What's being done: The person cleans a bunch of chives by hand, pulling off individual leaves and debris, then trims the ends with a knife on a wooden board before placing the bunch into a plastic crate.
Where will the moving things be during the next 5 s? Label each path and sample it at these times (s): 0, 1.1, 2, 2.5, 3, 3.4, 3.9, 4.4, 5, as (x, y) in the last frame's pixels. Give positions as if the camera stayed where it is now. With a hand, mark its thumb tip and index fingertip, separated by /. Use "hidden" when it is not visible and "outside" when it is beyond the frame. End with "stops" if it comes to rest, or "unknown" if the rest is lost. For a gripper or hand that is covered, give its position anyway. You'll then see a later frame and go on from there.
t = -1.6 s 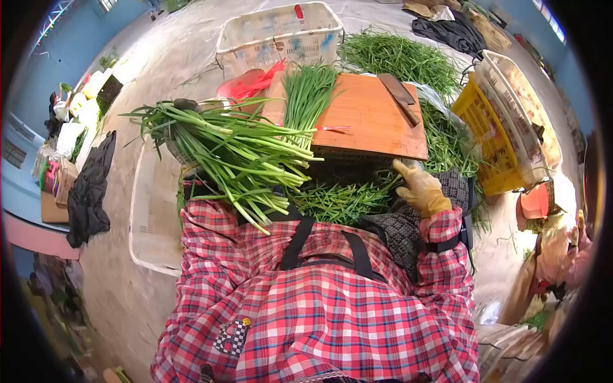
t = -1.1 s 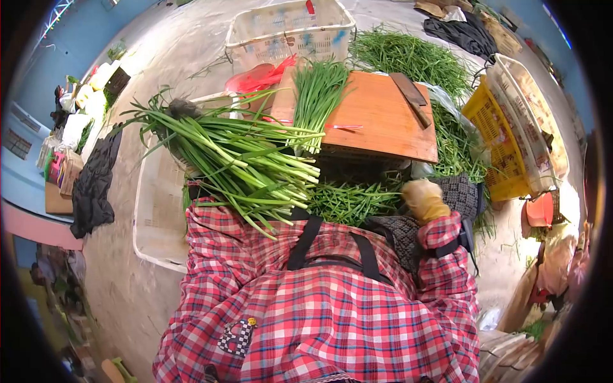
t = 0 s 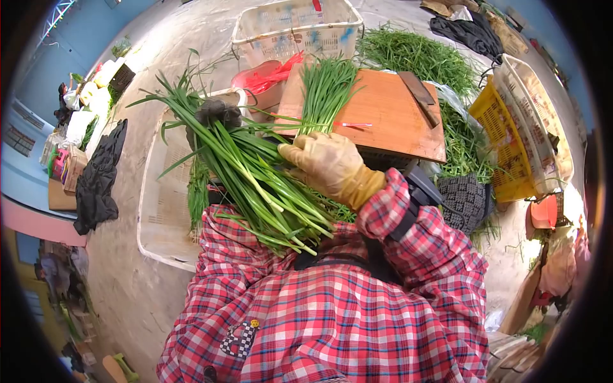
bunch of green chives: hidden (232, 165) (246, 159) (249, 153) (250, 151) (249, 149) (250, 137) stops
right hand: (291, 168)/(285, 151) (312, 170)/(314, 163) (324, 176)/(327, 152) (307, 169)/(306, 157) (314, 175)/(316, 168) (412, 169)/(401, 173) (327, 163)/(321, 149) (425, 193)/(417, 187) (327, 172)/(326, 162)

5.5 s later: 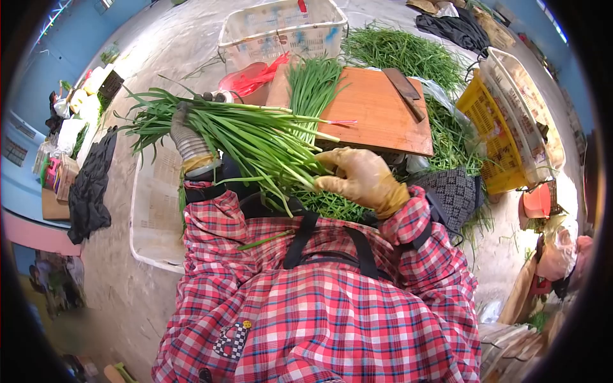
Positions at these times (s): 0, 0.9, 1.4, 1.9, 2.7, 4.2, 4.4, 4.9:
bunch of green chives: (235, 134) (231, 119) (243, 112) (237, 105) (244, 101) (214, 108) (208, 109) (191, 121)
left hand: (184, 104)/(194, 98) (178, 99)/(186, 97) (200, 86)/(204, 85) (184, 85)/(193, 85) (180, 88)/(191, 86) (163, 111)/(176, 105) (160, 117)/(168, 110) (157, 125)/(162, 119)
right hand: (322, 175)/(324, 159) (351, 174)/(360, 143) (343, 139)/(351, 134) (348, 151)/(352, 104) (331, 174)/(335, 140) (280, 185)/(272, 154) (281, 166)/(269, 167) (319, 167)/(318, 179)

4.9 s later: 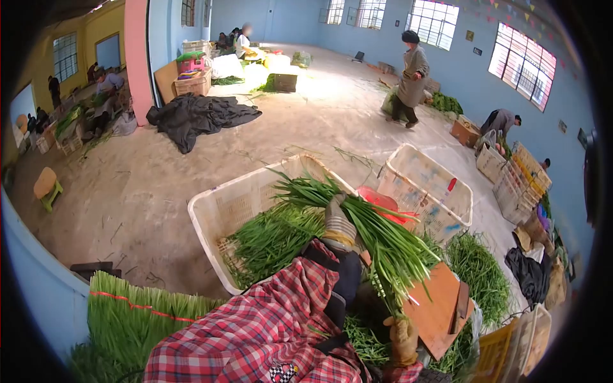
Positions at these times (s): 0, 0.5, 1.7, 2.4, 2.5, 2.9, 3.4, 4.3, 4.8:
bunch of green chives: (364, 218) (346, 202) (355, 220) (368, 230) (370, 231) (367, 232) (369, 247) (365, 245) (364, 258)
left hand: (343, 193)/(350, 193) (312, 174)/(322, 175) (326, 188)/(335, 189) (337, 186)/(345, 190) (341, 188)/(349, 191) (337, 183)/(345, 185) (348, 197)/(358, 200) (337, 193)/(351, 196) (344, 198)/(357, 204)
right hand: (403, 318)/(390, 322) (415, 363)/(417, 361) (411, 354)/(405, 360) (434, 300)/(434, 296) (420, 306)/(416, 308) (429, 335)/(433, 326) (411, 298)/(410, 293) (412, 341)/(412, 336) (419, 306)/(420, 301)

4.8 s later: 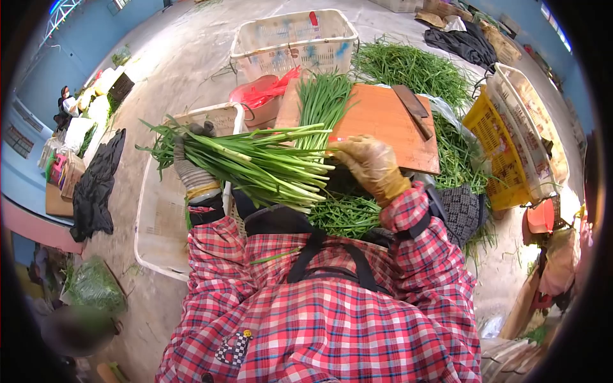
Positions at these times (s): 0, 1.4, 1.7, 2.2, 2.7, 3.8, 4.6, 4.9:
bunch of green chives: (247, 161) (245, 163) (249, 162) (242, 159) (242, 164) (372, 141) (336, 185) (330, 144)
left hand: (174, 139)/(188, 130) (188, 133)/(202, 127) (193, 134)/(204, 126) (203, 129)/(213, 128) (200, 135)/(206, 130) (401, 123)/(403, 102) (344, 146)/(370, 144) (341, 171)/(362, 172)
right hand: (340, 157)/(338, 150) (311, 161)/(308, 145) (325, 158)/(321, 154) (305, 167)/(301, 157) (411, 190)/(411, 187) (379, 146)/(383, 87) (347, 156)/(340, 127) (312, 231)/(287, 215)

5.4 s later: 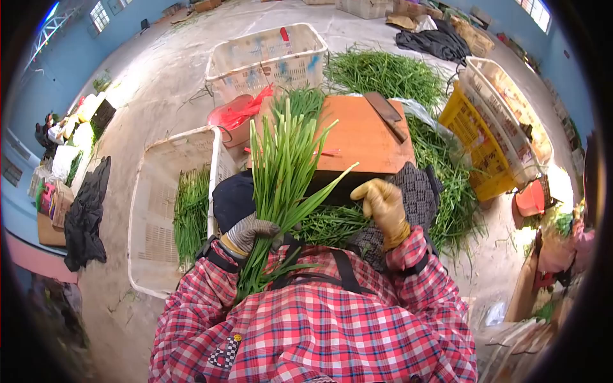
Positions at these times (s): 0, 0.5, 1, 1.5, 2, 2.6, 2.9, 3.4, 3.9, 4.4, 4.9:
bunch of green chives: (280, 196) (274, 211) (268, 229) (269, 228) (274, 230) (266, 230) (264, 236) (261, 238) (270, 236) stops
left hand: (275, 228)/(293, 213) (262, 245)/(282, 227) (254, 256)/(274, 246) (253, 255)/(276, 252) (263, 261)/(282, 262) (241, 247)/(272, 240) (243, 244)/(277, 249) (240, 242)/(266, 236) (247, 243)/(265, 239) (248, 246)/(264, 241) (253, 244)/(277, 237)
right hand: (365, 187)/(355, 196) (354, 167)/(346, 151) (327, 183)/(318, 183) (460, 157)/(459, 147) (317, 185)/(311, 186) (325, 191)/(320, 189) (284, 243)/(284, 231) (346, 253)/(353, 250) (401, 195)/(407, 201) (309, 254)/(312, 251) (347, 233)/(341, 218)

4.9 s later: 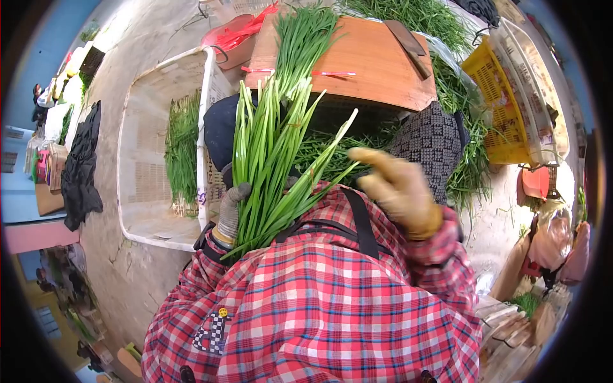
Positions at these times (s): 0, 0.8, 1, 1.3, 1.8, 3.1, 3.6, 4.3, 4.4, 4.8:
bunch of green chives: (268, 170) (262, 175) (260, 176) (260, 177) (262, 174) (270, 171) (276, 172) (274, 169) (272, 169) (281, 169)
left hand: (246, 185)/(276, 173) (242, 189)/(274, 163) (238, 192)/(275, 173) (233, 192)/(271, 178) (234, 193)/(272, 182) (249, 198)/(280, 181) (244, 192)/(272, 178) (270, 203)/(282, 191) (266, 202)/(282, 189) (265, 204)/(284, 184)
right hand: (368, 179)/(361, 157) (321, 192)/(327, 179) (325, 193)/(331, 186) (314, 199)/(317, 195) (304, 185)/(302, 190) (319, 142)/(314, 118) (371, 213)/(357, 205) (311, 179)/(322, 156) (311, 180)/(322, 163) (347, 131)/(346, 110)

